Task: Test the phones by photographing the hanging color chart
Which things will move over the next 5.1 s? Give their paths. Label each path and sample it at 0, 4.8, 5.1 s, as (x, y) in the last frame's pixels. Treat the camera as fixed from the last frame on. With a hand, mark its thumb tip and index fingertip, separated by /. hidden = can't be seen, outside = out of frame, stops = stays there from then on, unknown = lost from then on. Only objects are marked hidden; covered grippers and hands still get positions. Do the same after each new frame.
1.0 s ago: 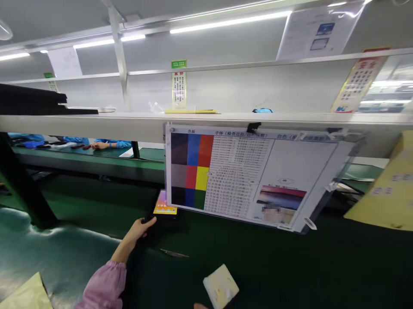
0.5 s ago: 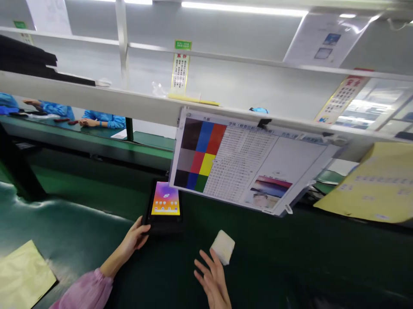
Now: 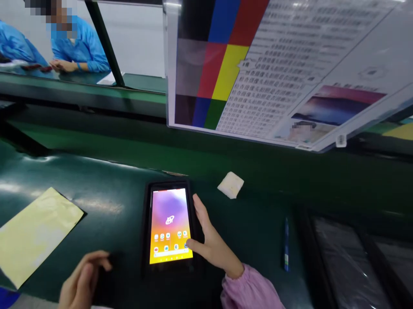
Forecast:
black tablet: (170, 225) (217, 200) (229, 199)
left hand: (95, 259)/(107, 255) (195, 245)/(172, 186) (201, 243)/(178, 194)

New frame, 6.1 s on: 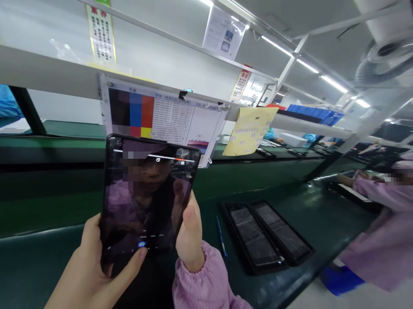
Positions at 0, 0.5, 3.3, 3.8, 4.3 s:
black tablet: (148, 199) (148, 199) (152, 172) (135, 224) (122, 263)
left hand: (140, 237)/(119, 214) (140, 236)/(118, 215) (121, 241)/(130, 194) unknown

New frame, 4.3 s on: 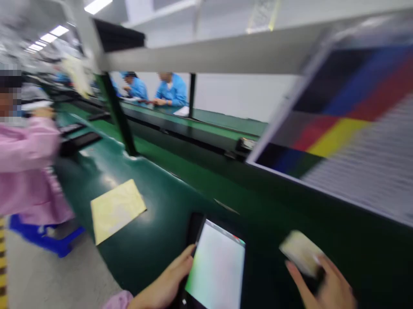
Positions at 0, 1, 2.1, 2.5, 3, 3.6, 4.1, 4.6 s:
black tablet: (216, 268) (228, 306) (227, 302) (226, 301) (225, 296) stops
white foam block: (301, 251) (277, 258) (272, 256) (267, 259) stops
left hand: (194, 257)/(196, 248) (210, 295)/(196, 248) (209, 294)/(200, 251) (207, 297)/(199, 252) outside/(200, 254) outside/(199, 250) outside/(202, 250) (205, 300)/(198, 246)
right hand: (292, 256)/(310, 244) (283, 257)/(283, 249) (271, 262)/(273, 252) (263, 265)/(270, 257) (260, 267)/(273, 266) stops

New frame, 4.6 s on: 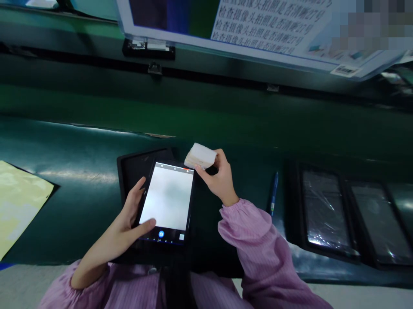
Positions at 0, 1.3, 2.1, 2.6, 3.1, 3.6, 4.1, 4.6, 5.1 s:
black tablet: (166, 203) (155, 198) (154, 73) hidden hidden hidden hidden hidden hidden
black tray: (137, 175) (159, 207) (157, 91) hidden hidden hidden hidden hidden hidden
white foam block: (200, 157) (217, 154) (239, 147) (239, 147) (239, 147) (239, 147) (239, 147) hidden hidden
left hand: (154, 213)/(142, 178) (158, 246)/(125, 209) (174, 113)/(167, 93) (152, 121)/(154, 123) unknown
right hand: (195, 164)/(206, 159) (219, 155)/(227, 137) (232, 118)/(229, 112) unknown

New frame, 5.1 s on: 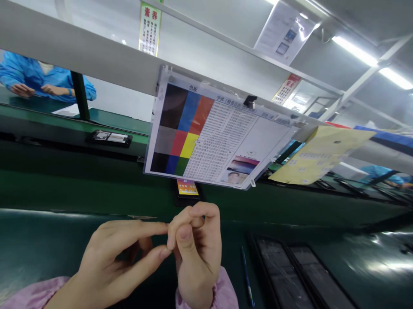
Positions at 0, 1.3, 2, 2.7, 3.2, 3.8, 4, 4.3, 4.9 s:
left hand: (163, 236)/(167, 228) (160, 230)/(140, 255) (152, 231)/(137, 247) (155, 228)/(143, 238) (155, 230)/(145, 241) (150, 227)/(139, 248) (155, 226)/(137, 250) (157, 224)/(134, 246) (154, 230)/(130, 250)
right hand: (185, 218)/(190, 214) (176, 228)/(182, 218) (176, 228)/(177, 220) (176, 225)/(179, 218) (175, 228)/(177, 222) (173, 224)/(171, 217) (174, 224)/(175, 217) stops

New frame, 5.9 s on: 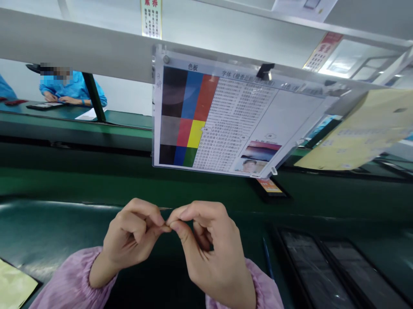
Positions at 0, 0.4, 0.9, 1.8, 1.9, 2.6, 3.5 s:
left hand: (163, 216)/(138, 242) (161, 217)/(141, 242) (163, 212)/(147, 239) (161, 216)/(147, 226) (161, 216)/(149, 225) (162, 216)/(153, 223) (163, 214)/(160, 213)

